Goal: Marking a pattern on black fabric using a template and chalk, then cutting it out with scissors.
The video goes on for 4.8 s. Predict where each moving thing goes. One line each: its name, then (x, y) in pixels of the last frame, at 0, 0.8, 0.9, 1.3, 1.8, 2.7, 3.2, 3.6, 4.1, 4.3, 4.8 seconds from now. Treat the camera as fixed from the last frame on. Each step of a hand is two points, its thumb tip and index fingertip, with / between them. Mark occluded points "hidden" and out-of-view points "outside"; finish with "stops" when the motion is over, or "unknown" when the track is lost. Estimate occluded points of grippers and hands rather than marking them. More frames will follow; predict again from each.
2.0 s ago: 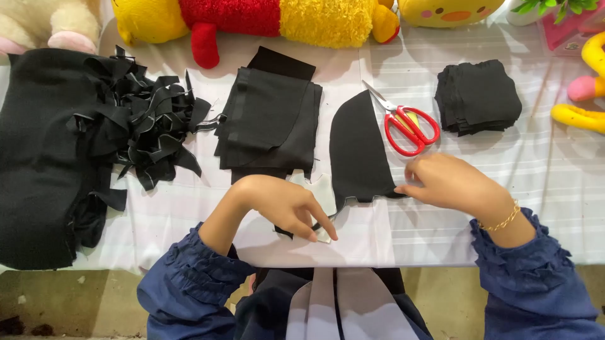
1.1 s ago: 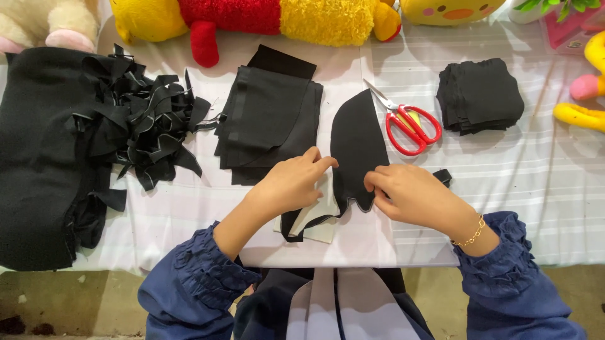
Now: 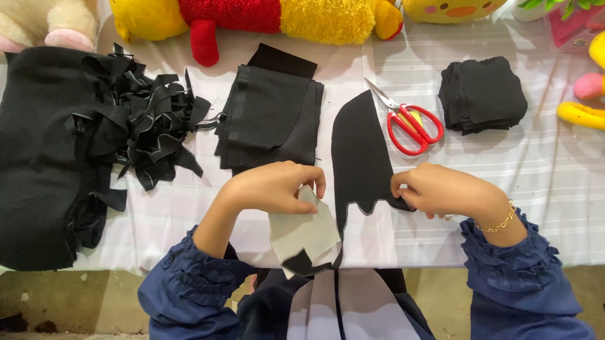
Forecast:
black fabric piece with trailing strips: (361, 156) (358, 123) stops
white pattern template: (304, 231) (372, 148) (372, 151) (365, 153) (368, 157) (362, 167) stops
left hand: (312, 212)/(316, 198) (330, 138)/(321, 108) (335, 148)/(325, 115) (337, 156)/(339, 130) (329, 165)/(338, 140) (336, 194)/(339, 142) (339, 196)/(342, 141) (341, 197)/(346, 140) (340, 197)/(345, 139) (341, 197)/(344, 138) (338, 196)/(343, 147)
right hand: (406, 194)/(400, 195) (386, 159)/(384, 136) (383, 163)/(382, 139) (384, 159)/(383, 141) (389, 154)/(390, 140) (389, 156)/(385, 148) (388, 154)/(384, 150) (387, 155)/(385, 150) (381, 182)/(384, 150) stops

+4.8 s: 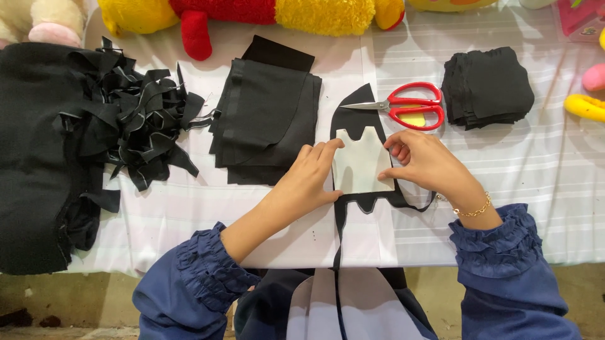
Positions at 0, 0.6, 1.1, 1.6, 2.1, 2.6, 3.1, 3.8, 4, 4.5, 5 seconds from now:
red-handled scissors: (399, 106) (399, 106) (402, 98) (389, 68) stops
left hand: (337, 195)/(342, 144) (343, 193)/(334, 175) (338, 195)/(338, 171) (338, 196)/(338, 171) (337, 194)/(340, 160) (334, 196)/(341, 153) (330, 198)/(339, 154) (332, 197)/(332, 156) stops
right hand: (383, 181)/(387, 149) (403, 143)/(414, 130) (423, 119)/(427, 116) (407, 109)/(403, 90) (369, 183)/(372, 126) stops

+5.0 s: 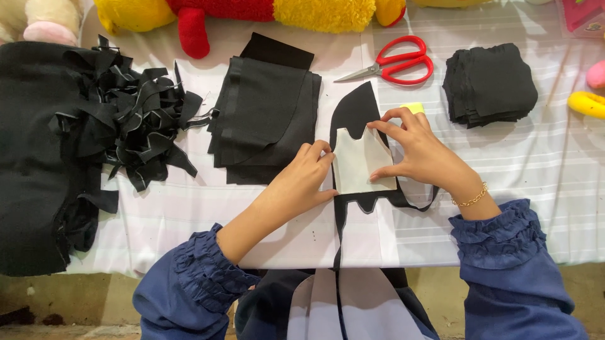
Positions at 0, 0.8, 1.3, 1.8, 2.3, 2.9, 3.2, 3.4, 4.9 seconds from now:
yellow tailor's chalk: (413, 109) (413, 109) (413, 109) (412, 114) (412, 116) stops
left hand: (331, 195)/(329, 158) (334, 198)/(329, 159) (359, 186)/(366, 168) (359, 188)/(364, 170) (362, 189)/(364, 170) (363, 187)/(365, 170) (361, 188)/(364, 169) (367, 200)/(366, 173) (376, 209)/(365, 171)
right hand: (368, 184)/(371, 129) (368, 185)/(371, 129) (369, 183)/(371, 129) (408, 124)/(421, 102) (408, 126)/(423, 109) (404, 130)/(423, 107) (405, 128)/(420, 113) (402, 128)/(415, 111) (405, 133)/(422, 115)

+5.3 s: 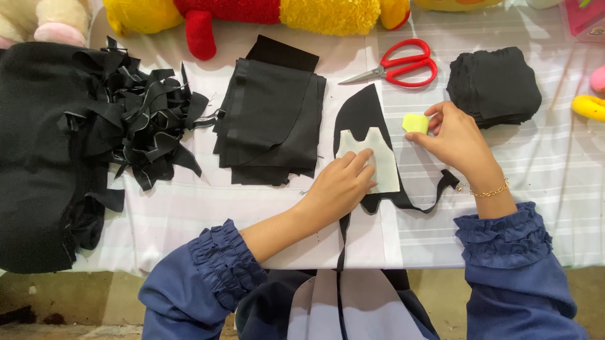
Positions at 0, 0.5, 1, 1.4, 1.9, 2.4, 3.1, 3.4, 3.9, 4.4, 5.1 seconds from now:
yellow tailor's chalk: (415, 124) (406, 118) (399, 120) (393, 120) (390, 120) (394, 131) (406, 133) (386, 116) (378, 119) (381, 120) (373, 126)
left hand: (374, 181)/(365, 171) (375, 183)/(366, 167) (380, 190)/(372, 153) (383, 193)/(377, 149) (384, 191)/(382, 151) (384, 191)/(384, 151) (384, 190)/(384, 150) (384, 191)/(384, 150) (382, 193)/(382, 150) (383, 193)/(383, 152) (385, 189)/(384, 152)
right hand: (410, 138)/(429, 118) (408, 118)/(409, 110) (396, 121)/(398, 104) (390, 123)/(393, 105) (388, 121)/(391, 104) (392, 134)/(387, 117) (406, 139)/(399, 119) (385, 119)/(386, 109) (376, 121)/(375, 112) (382, 122)/(379, 110) (382, 121)/(372, 123)

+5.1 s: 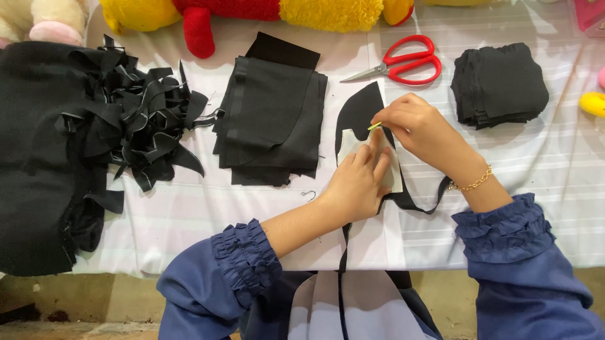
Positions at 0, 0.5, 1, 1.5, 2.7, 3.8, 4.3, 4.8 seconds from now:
yellow tailor's chalk: (375, 126) (371, 132) (365, 138) (375, 110) (380, 122) (360, 120) (362, 126) (359, 135)
left hand: (388, 189)/(387, 152) (389, 189)/(387, 150) (388, 190)/(387, 151) (390, 189)/(388, 148) (373, 185)/(362, 160) (372, 193)/(354, 154) stops
right hand: (384, 121)/(374, 122) (382, 125)/(371, 129) (375, 132)/(365, 135) (377, 111)/(373, 102) (387, 122)/(382, 113) (358, 116)/(361, 112) (361, 124)/(360, 117) (369, 137)/(353, 128)

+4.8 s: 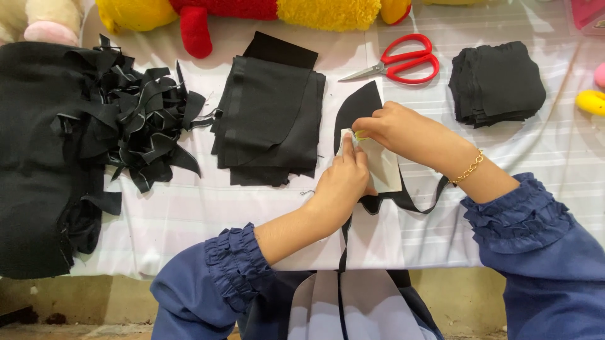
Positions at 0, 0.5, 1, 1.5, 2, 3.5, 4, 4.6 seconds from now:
yellow tailor's chalk: (358, 134) (346, 120) (345, 123) (352, 119) (343, 131) hidden (345, 123) (386, 143)
left hand: (372, 194)/(354, 149) (372, 192)/(353, 149) (372, 192)/(353, 150) (374, 193)/(355, 150) (376, 191)/(358, 151) (338, 196)/(361, 192) (379, 194)/(360, 151) (373, 190)/(365, 150)
right hand: (368, 136)/(352, 128) (346, 122)/(342, 116) (344, 124)/(341, 119) (354, 121)/(350, 115) (355, 122)/(345, 128) (361, 150)/(348, 153) (359, 123)/(348, 119) (392, 146)/(384, 138)

